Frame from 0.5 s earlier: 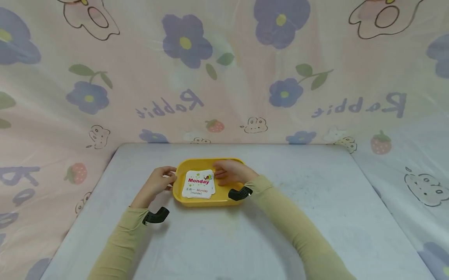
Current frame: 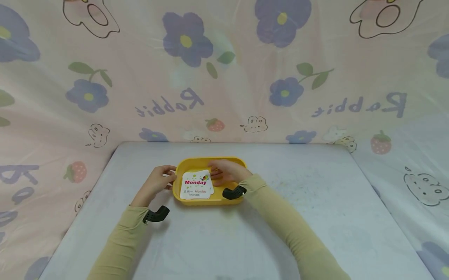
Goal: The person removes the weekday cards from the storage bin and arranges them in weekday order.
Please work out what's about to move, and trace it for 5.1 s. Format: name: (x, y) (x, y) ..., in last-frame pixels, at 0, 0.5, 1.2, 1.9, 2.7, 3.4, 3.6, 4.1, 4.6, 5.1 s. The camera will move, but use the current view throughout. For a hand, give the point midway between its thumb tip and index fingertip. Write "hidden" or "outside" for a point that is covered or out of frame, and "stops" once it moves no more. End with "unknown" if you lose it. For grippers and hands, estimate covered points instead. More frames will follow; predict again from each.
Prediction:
Monday card: (196, 185) (195, 186) (195, 185) (199, 183) (206, 176) (224, 160) (232, 157) (251, 156) (256, 159) (253, 163)
right hand: (210, 169) (207, 172) (208, 175) (211, 174) (218, 166) (235, 151) (243, 148) (262, 150) (270, 153) (267, 156)

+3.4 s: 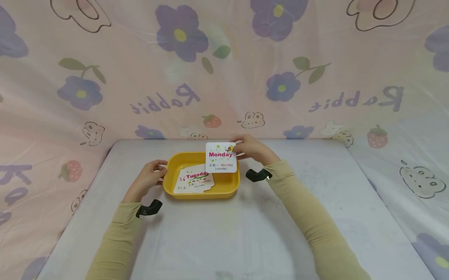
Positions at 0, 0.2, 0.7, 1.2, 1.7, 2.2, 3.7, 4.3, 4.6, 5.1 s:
Monday card: (221, 157) (229, 153) (248, 153) (254, 156) (251, 160) stops
right hand: (232, 148) (241, 145) (259, 146) (267, 150) (264, 153) (263, 154) (263, 146) (240, 141) (228, 148) (217, 158)

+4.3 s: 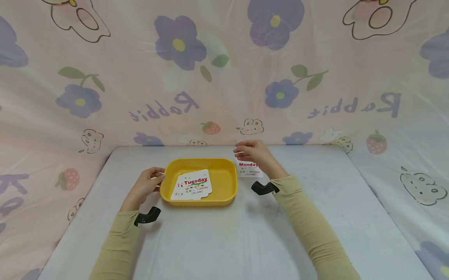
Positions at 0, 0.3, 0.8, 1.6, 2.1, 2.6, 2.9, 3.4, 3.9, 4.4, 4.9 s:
right hand: (238, 147) (227, 154) (216, 164) (211, 170) (206, 173) (204, 175) (202, 176) (200, 175) (201, 177) (207, 171) (213, 168)

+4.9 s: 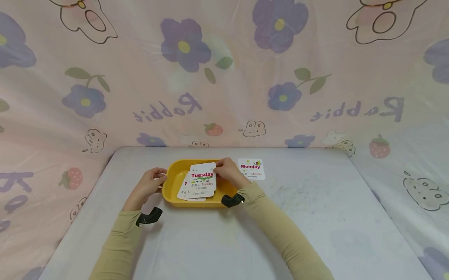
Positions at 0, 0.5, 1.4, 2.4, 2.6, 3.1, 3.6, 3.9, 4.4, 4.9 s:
Tuesday card: (203, 177) (205, 174) (235, 161) (272, 164) (275, 166) (281, 168) stops
right hand: (215, 169) (217, 167) (247, 152) (285, 158) (289, 160) (295, 163) (292, 164) (292, 166) stops

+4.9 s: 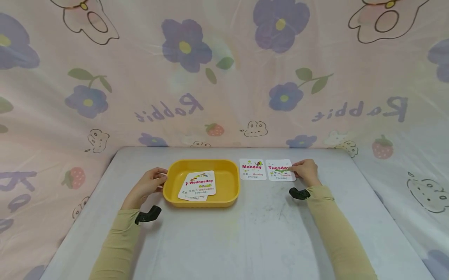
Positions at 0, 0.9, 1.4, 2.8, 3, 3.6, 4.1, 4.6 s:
right hand: (295, 169) (294, 170) (294, 162) (220, 169) (218, 170) (217, 170) stops

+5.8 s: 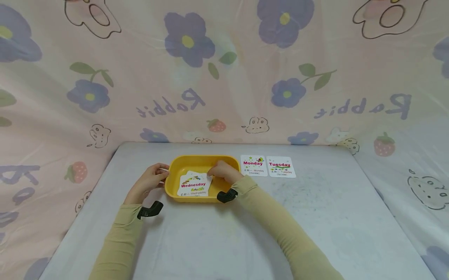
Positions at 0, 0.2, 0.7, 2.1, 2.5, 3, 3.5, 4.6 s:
Wednesday card: (194, 186) (193, 186) (192, 184) (205, 175) (209, 168) (227, 155) (253, 151) (297, 162)
right hand: (212, 176) (210, 176) (207, 177) (217, 167) (222, 161) (241, 150) (266, 146) (311, 156)

